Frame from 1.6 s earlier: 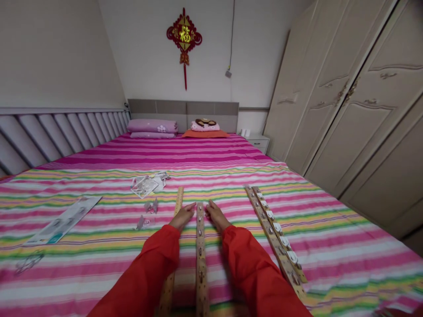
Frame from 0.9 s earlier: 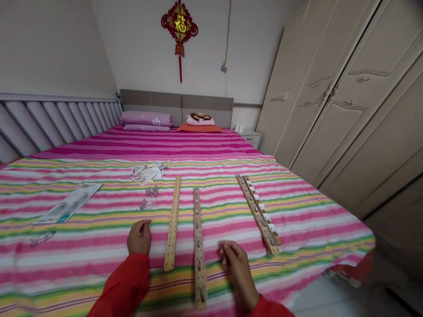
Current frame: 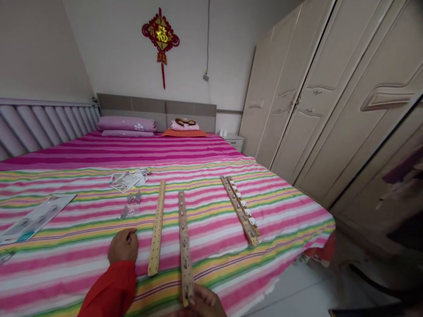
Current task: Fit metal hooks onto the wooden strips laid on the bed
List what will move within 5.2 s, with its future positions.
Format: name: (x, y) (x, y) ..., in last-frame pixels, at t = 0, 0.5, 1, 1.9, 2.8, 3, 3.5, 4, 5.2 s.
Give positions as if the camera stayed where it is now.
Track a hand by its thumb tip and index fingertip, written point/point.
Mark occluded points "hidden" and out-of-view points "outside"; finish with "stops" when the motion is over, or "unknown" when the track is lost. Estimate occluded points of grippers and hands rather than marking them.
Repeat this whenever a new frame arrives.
wooden strip with a row of metal hooks: (184, 243) (197, 232) (225, 212) (232, 210) stops
light perforated wooden strip: (159, 225) (159, 225) (159, 225) (159, 225) (158, 224) (157, 224) (176, 226) stops
metal hook with clear adhesive pad: (124, 212) (124, 212) (124, 212) (124, 212) (124, 212) (124, 212) (124, 212) (124, 212) (137, 221)
left hand: (132, 231)/(136, 229) (132, 232)/(136, 230) (131, 232)/(134, 229) (132, 231)/(134, 229) (131, 234)/(135, 231) (131, 234)/(136, 232) (131, 235)/(136, 233) (123, 224)/(121, 222) (137, 225)/(136, 225)
right hand: (190, 299)/(183, 290) (213, 282)/(205, 273) (237, 245)/(232, 242) (246, 245)/(245, 243) (155, 273)/(152, 278) (151, 260)/(151, 267) (178, 263)/(177, 269) (191, 254)/(186, 264) (199, 246)/(197, 249)

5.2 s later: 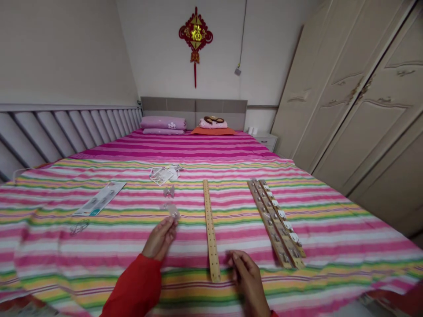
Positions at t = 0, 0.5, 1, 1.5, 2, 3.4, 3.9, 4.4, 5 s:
metal hook with clear adhesive pad: (174, 215) (213, 255) (216, 256) (219, 260) (215, 258) (213, 256) (213, 256) (212, 255) (211, 248)
left hand: (174, 219)/(173, 218) (210, 261)/(213, 259) (216, 263)/(220, 266) (209, 261)/(208, 267) (213, 254)/(216, 261) (219, 256)/(214, 264) (217, 245)/(210, 252) (216, 244)/(207, 252) (217, 234)/(207, 243)
right hand: (233, 254)/(229, 255) (219, 247)/(212, 251) (223, 253)/(223, 258) (221, 254)/(223, 259) (218, 251)/(221, 257) (217, 248)/(223, 256) (216, 259)/(216, 265) (209, 261)/(212, 268) (213, 254)/(216, 256)

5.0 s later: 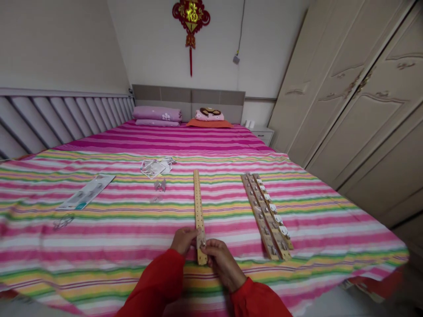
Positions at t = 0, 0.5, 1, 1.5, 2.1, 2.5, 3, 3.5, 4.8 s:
metal hook with clear adhesive pad: (156, 200) (156, 200) (160, 201) (187, 221) (189, 230) (199, 236) (199, 237) (198, 236) (198, 225)
left hand: (207, 228)/(196, 237) (160, 201)/(159, 203) (158, 203)/(157, 204) (177, 229)/(180, 228) (191, 239)/(189, 234) (198, 245)/(196, 244) (196, 236)/(198, 237) (195, 236)/(196, 233) (197, 225)/(194, 221)
right hand: (201, 248)/(205, 249) (206, 241)/(203, 250) (216, 232)/(214, 238) (211, 225)/(205, 231) (203, 238)/(200, 230) (202, 233)/(202, 233) (203, 228)/(202, 232) (201, 231)/(198, 228) (202, 223)/(204, 222)

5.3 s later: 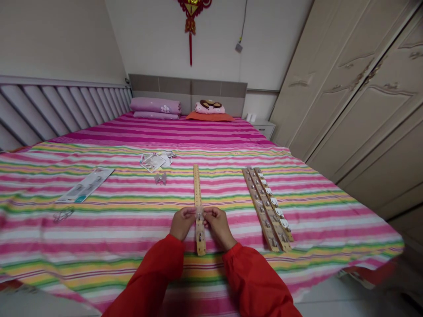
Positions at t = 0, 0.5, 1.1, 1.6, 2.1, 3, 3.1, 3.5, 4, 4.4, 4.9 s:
metal hook with clear adhesive pad: hidden hidden hidden hidden hidden (163, 179) (163, 179) (159, 186) (155, 192) (158, 185) (158, 186)
metal hook with clear adhesive pad: hidden hidden hidden hidden hidden (157, 179) (157, 179) (153, 184) (150, 188) (153, 184) (154, 185)
metal hook with clear adhesive pad: hidden hidden hidden hidden hidden (160, 182) (160, 182) (157, 189) (153, 195) stops
left hand: (199, 214)/(197, 210) (198, 216)/(196, 211) (199, 216)/(198, 212) (196, 218)/(201, 212) (198, 219)/(200, 209) (159, 178)/(153, 181) (159, 177)/(153, 180) (154, 182)/(153, 182) (151, 186)/(146, 186) (153, 183)/(148, 184) (155, 185)/(150, 186)

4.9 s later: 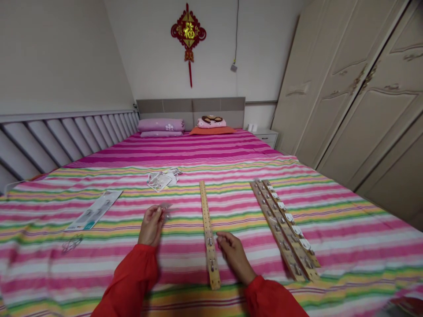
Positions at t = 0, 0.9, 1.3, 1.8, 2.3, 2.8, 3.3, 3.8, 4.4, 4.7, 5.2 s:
metal hook with clear adhesive pad: (166, 208) (190, 229) (183, 240) (205, 230) (203, 236) (206, 239) (209, 227) (208, 220) stops
metal hook with clear adhesive pad: (162, 207) (183, 221) (180, 219) (176, 224) stops
left hand: (163, 208)/(158, 208) (180, 222)/(177, 221) (177, 219)/(174, 219) (174, 230)/(179, 219) (205, 240)/(205, 227) (203, 244)/(207, 236) (209, 223)/(207, 222) (207, 221)/(204, 220) (206, 222)/(204, 222) (206, 222)/(203, 221) (207, 224)/(208, 219)
right hand: (217, 236)/(216, 235) (192, 227)/(192, 228) (189, 236)/(185, 238) (211, 230)/(210, 230) (209, 234)/(207, 234) (215, 233)/(211, 233) (212, 219)/(211, 221) (211, 220)/(210, 217) (210, 220)/(208, 218) (210, 220)/(209, 219) (211, 223)/(204, 216)

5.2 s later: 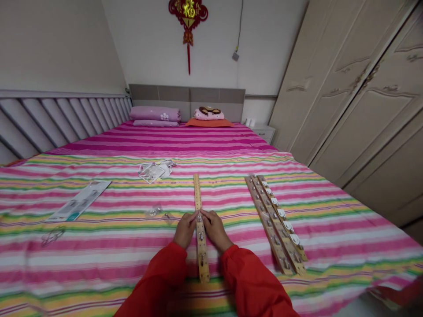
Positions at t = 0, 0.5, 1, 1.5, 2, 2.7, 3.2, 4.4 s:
metal hook with clear adhesive pad: (167, 217) (167, 217) (167, 217) (169, 216) (177, 216) (198, 230) (199, 230) (199, 201)
left hand: (199, 218)/(201, 212) (199, 218)/(202, 212) (193, 218)/(193, 212) (167, 216)/(171, 215) (178, 220)/(178, 216) (197, 231)/(198, 229) (196, 229)/(196, 223) (196, 202)/(195, 204)
right hand: (203, 217)/(197, 210) (203, 219)/(195, 210) (208, 216)/(205, 209) (211, 215)/(207, 214) (213, 214)/(211, 214) (198, 237)/(198, 218) (201, 238)/(198, 216) (201, 201)/(199, 199)

